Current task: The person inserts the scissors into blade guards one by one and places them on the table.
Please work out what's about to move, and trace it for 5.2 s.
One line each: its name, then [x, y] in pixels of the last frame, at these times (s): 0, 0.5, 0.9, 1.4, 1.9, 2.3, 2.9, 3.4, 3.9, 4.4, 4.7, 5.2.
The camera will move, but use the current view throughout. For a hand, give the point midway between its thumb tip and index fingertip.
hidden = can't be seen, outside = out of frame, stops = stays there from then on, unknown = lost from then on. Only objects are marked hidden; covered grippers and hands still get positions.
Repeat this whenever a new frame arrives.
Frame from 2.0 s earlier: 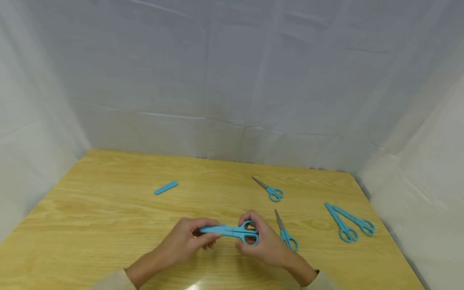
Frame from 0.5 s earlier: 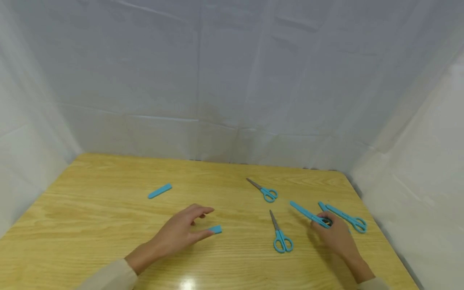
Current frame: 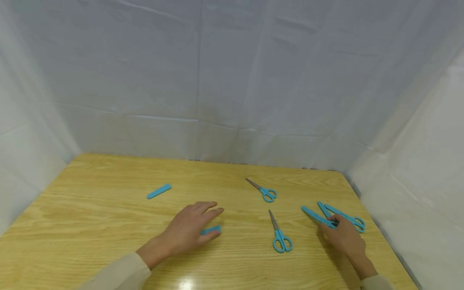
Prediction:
blue-handled scissors: [278, 232] [278, 232] [278, 232] [278, 232] [278, 232] [278, 232] [280, 231] [284, 228] [286, 223] [277, 221] [263, 225] [253, 230]
blue blade guard: [210, 230] [210, 230] [210, 230] [210, 230] [210, 230] [209, 233] [211, 233] [208, 230] [209, 221] [212, 216] [213, 219] [212, 222]
left hand: [216, 218] [217, 218] [213, 218] [205, 223] [203, 229] [202, 232] [200, 232] [201, 229] [202, 221] [204, 214] stops
right hand: [314, 219] [314, 225] [309, 225] [286, 230] [273, 239] [272, 239] [275, 240] [278, 235] [280, 224] [270, 222] [258, 226] [249, 230]

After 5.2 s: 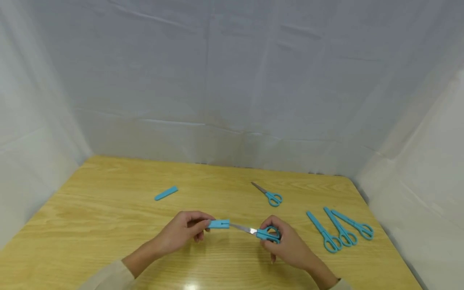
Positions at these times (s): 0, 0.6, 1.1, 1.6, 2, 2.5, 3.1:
blue-handled scissors: [258, 233] [253, 234] [248, 234] [242, 237] [240, 238] [237, 237] hidden
blue blade guard: [217, 224] [218, 227] [220, 231] [219, 237] [219, 237] [220, 237] hidden
left hand: [207, 219] [208, 222] [212, 225] [215, 235] stops
right hand: [253, 233] [249, 234] [244, 233] [240, 235] [238, 236] [234, 236] unknown

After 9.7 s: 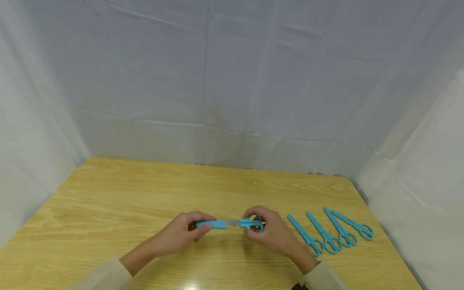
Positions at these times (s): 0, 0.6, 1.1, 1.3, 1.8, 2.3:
blue-handled scissors: [241, 223] [238, 228] [233, 235] [231, 230] [230, 233] [244, 235]
blue blade guard: [212, 224] [214, 229] [216, 236] [215, 231] [213, 232] [229, 230]
left hand: [209, 221] [211, 230] [212, 234] [212, 231] [210, 231] [217, 226]
right hand: [237, 222] [236, 226] [231, 231] [228, 228] [227, 231] [240, 235]

